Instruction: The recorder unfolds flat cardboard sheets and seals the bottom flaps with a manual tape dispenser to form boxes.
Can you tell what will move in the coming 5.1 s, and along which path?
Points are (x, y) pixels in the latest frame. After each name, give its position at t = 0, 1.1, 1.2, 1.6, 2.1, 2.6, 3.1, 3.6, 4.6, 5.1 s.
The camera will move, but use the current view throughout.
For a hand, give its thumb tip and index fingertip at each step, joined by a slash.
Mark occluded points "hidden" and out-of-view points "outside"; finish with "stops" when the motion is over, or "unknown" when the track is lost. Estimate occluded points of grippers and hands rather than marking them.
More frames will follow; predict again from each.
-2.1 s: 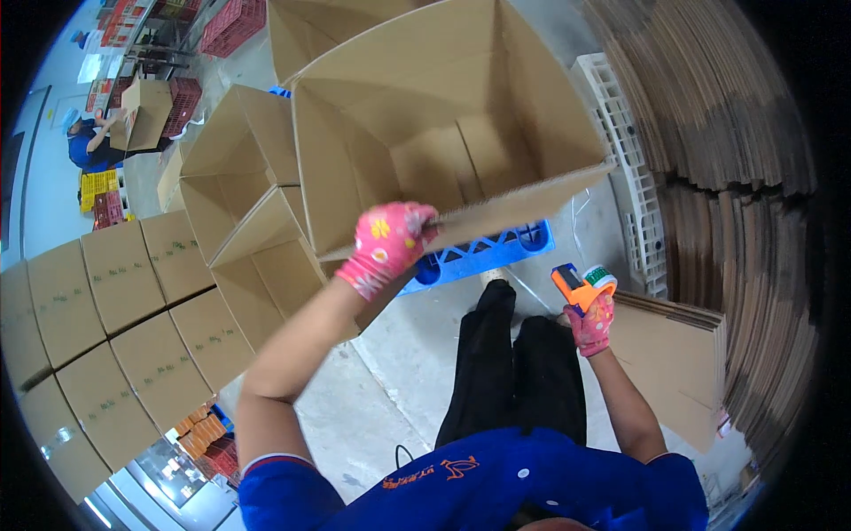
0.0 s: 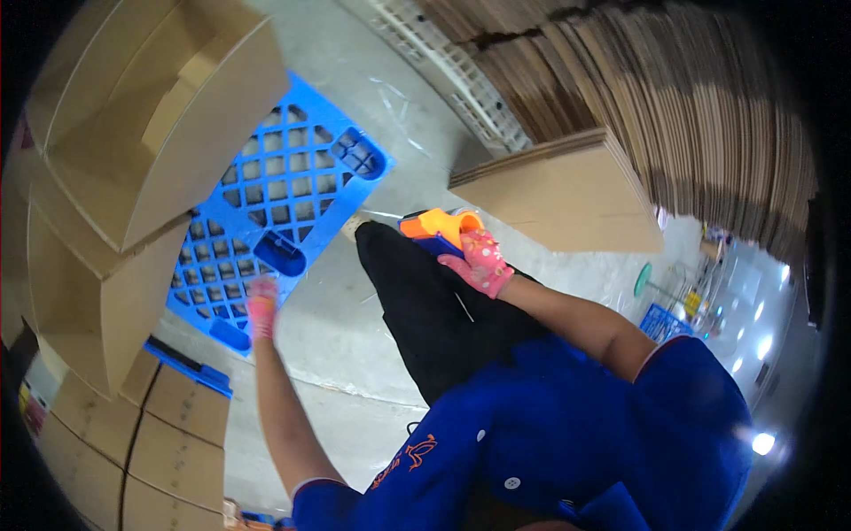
orange and blue tape dispenser: (439, 231) (660, 255) (660, 239) (638, 224) (627, 236) (623, 235) (611, 241) (614, 219) (600, 312) (591, 332)
brown cardboard box: hidden (605, 229) (607, 232) (611, 239) (597, 246) (590, 246) (580, 268) (575, 322) (551, 338) (556, 334)
left hand: (268, 285)/(267, 280) (602, 215)/(622, 197) (602, 219)/(623, 200) (599, 234)/(620, 212) (581, 282)/(591, 265) (608, 271)/(620, 254) (586, 280)/(582, 279) (566, 368)/(563, 369) (570, 357)/(551, 375) (560, 377)/(545, 387)
right hand: (441, 260)/(457, 238) (647, 264)/(659, 260) (650, 249)/(662, 244) (633, 242)/(639, 230) (622, 259)/(623, 243) (621, 258)/(617, 239) (605, 266)/(612, 242) (602, 244)/(608, 223) (599, 320)/(605, 310) (593, 343)/(595, 334)

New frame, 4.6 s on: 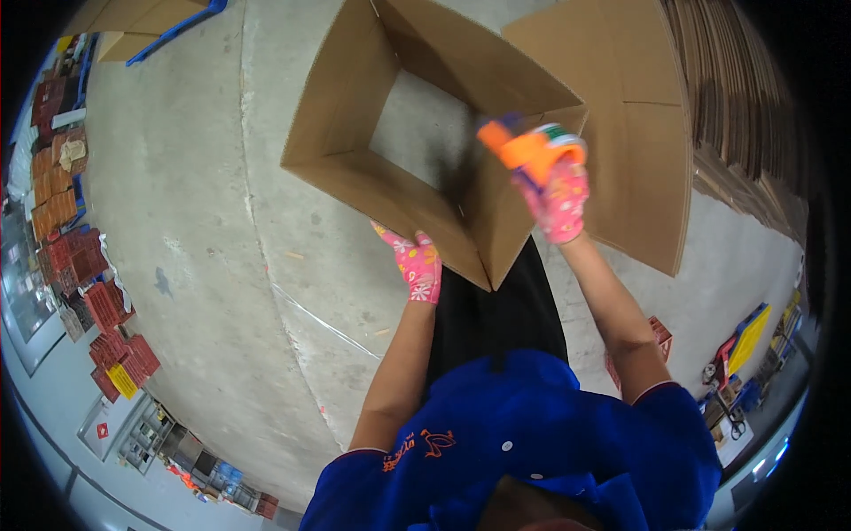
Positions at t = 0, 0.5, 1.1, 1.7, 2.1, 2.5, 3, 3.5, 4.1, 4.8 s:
orange and blue tape dispenser: (532, 149) (486, 234) (444, 116) (409, 34) (456, 108) (514, 83) (524, 143) (495, 161) (444, 48) (446, 56)
brown cardboard box: (432, 139) (442, 167) (446, 156) (471, 158) (480, 167) (467, 169) (453, 166) (453, 158) (455, 163) (460, 166)
left hand: (424, 229)/(375, 220) (382, 257)/(351, 240) (405, 245)/(383, 236) (420, 245)/(401, 233) (416, 245)/(395, 228) (466, 206)/(425, 193) (455, 207)/(445, 174) (459, 106)/(422, 66) (461, 107)/(429, 75) (430, 107)/(419, 92)
right hand: (520, 182)/(542, 152) (473, 262)/(488, 245) (431, 145)/(450, 120) (402, 67)/(432, 50) (441, 137)/(461, 121) (500, 114)/(526, 92) (500, 163)/(525, 149) (486, 180)/(490, 160) (458, 59)/(464, 56) (445, 71)/(455, 62)

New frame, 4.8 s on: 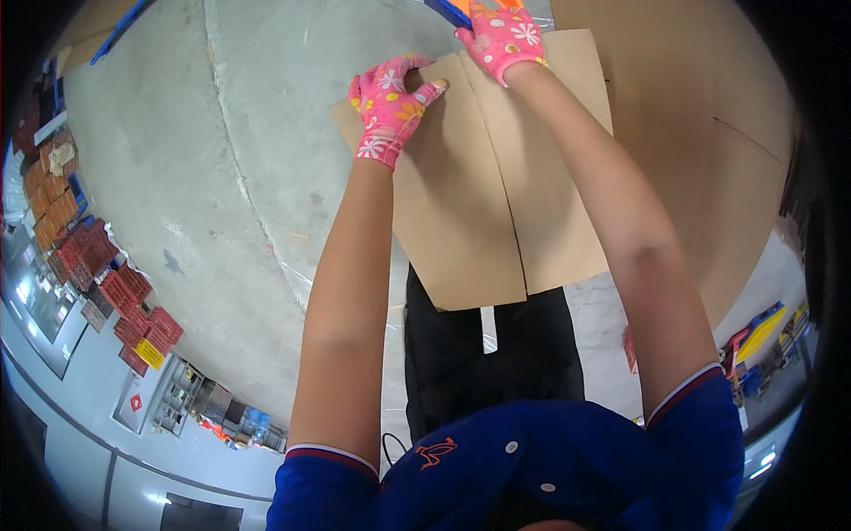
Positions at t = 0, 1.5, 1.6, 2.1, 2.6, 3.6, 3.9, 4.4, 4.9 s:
orange and blue tape dispenser: (465, 9) (471, 17) (478, 22) (475, 27) (503, 66) (496, 141) (496, 172) (491, 161) (483, 188)
brown cardboard box: (485, 173) (475, 169) (477, 172) (476, 175) (478, 174) (473, 166) (474, 159) (490, 172) (493, 165)
left hand: (444, 88)/(426, 66) (467, 92)/(452, 87) (476, 96)/(462, 91) (470, 96)/(455, 91) (479, 97)/(460, 75) (467, 52)/(473, 52) outside (442, 60)/(422, 40) (484, 93)/(478, 55)
right hand: (464, 33)/(480, 18) (478, 55)/(499, 36) (479, 54)/(505, 22) (480, 63)/(500, 41) (494, 113)/(515, 76) (485, 199)/(495, 184) (495, 216)/(500, 199) (487, 194)/(489, 189) (482, 209)/(485, 213)

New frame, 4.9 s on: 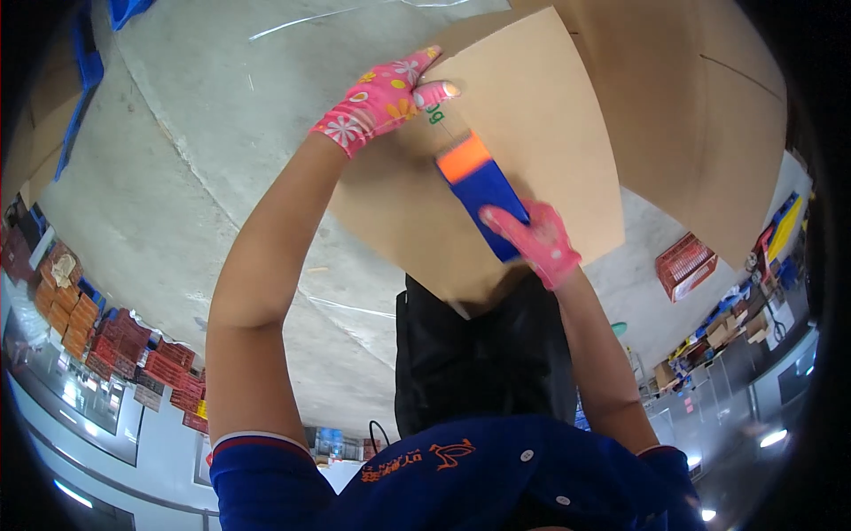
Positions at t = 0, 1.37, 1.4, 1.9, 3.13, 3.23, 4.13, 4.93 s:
orange and blue tape dispenser: (481, 192) (499, 256) (493, 252) (490, 247) (552, 170) (558, 161) (557, 221) (573, 248)
brown cardboard box: (485, 166) (384, 128) (382, 123) (407, 130) (322, 70) (349, 48) outside hidden
left hand: (452, 92)/(431, 48) (469, 228)/(478, 182) (469, 232)/(479, 185) (490, 248)/(487, 217) (172, 243)/(192, 195) (199, 244)/(228, 211) (182, 163)/(185, 150) (585, 189)/(585, 164)
right hand: (487, 217)/(491, 215) (493, 279)/(495, 273) (495, 272)/(496, 270) (482, 245)/(485, 240) (538, 179)/(538, 183) (541, 176)/(541, 180) (552, 230)/(545, 228) (556, 261)/(553, 266)

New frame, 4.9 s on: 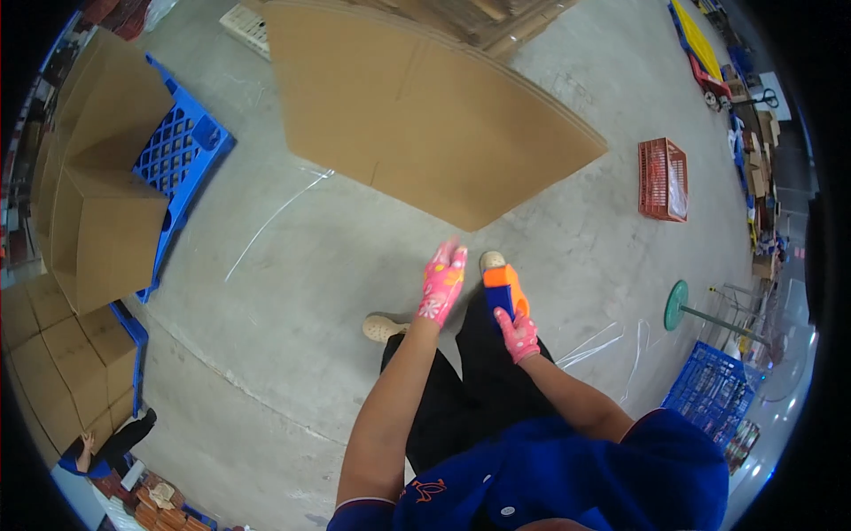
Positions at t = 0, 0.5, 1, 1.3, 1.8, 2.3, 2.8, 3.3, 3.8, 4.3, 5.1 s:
orange and blue tape dispenser: (504, 292) (549, 105) (546, 102) (506, 152) (508, 226) (496, 191) (410, 131) (385, 73) (298, 174) (349, 187) (437, 288)
brown cardboard box: (425, 133) (427, 126) (422, 141) (387, 146) (361, 206) (356, 255) (376, 310) (386, 298) (382, 311) (383, 304) (375, 293)
left hand: (455, 252)/(445, 237) (491, 135)/(491, 90) (482, 123)/(468, 123) (461, 170)/(450, 161) (292, 166)/(249, 193) (280, 261)/(276, 262) (388, 428)/(376, 422) (436, 406)/(427, 402) (475, 401)/(468, 400) (452, 397)/(433, 408) (327, 386)/(325, 395)
right hand: (494, 312)/(506, 316) (548, 130)/(561, 119) (538, 130)/(554, 121) (498, 189)/(516, 170) (500, 268)/(516, 233) (498, 235)/(518, 201) (418, 182)/(441, 142) (370, 128)/(401, 90) (309, 191)/(307, 156) (383, 246)/(375, 194) (455, 326)/(460, 293)

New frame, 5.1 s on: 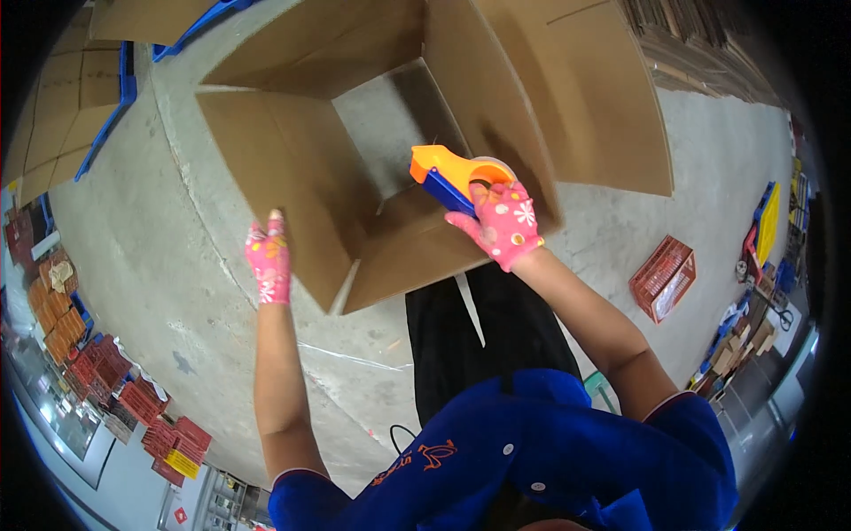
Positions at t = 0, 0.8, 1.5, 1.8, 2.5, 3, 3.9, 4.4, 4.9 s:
orange and blue tape dispenser: (456, 179) (391, 110) (364, 37) (351, 4) (422, 102) (551, 120) (487, 158) stops
brown cardboard box: (386, 153) (380, 169) (367, 128) (413, 134) (463, 135) (431, 155) (426, 150) stops
left hand: (277, 214)/(267, 225) (332, 258)/(320, 258) (381, 234)/(360, 233) (403, 239)/(379, 233) (432, 211)/(389, 198) (437, 203)/(420, 168) (416, 99)/(386, 69) (416, 97)/(389, 73) (405, 95)/(395, 74)
right hand: (448, 226)/(472, 199) (387, 144)/(413, 125) (250, 16)/outside (338, 32)/(376, 7) (420, 131)/(440, 118) (535, 149)/(550, 136) (472, 181)/(489, 165) stops

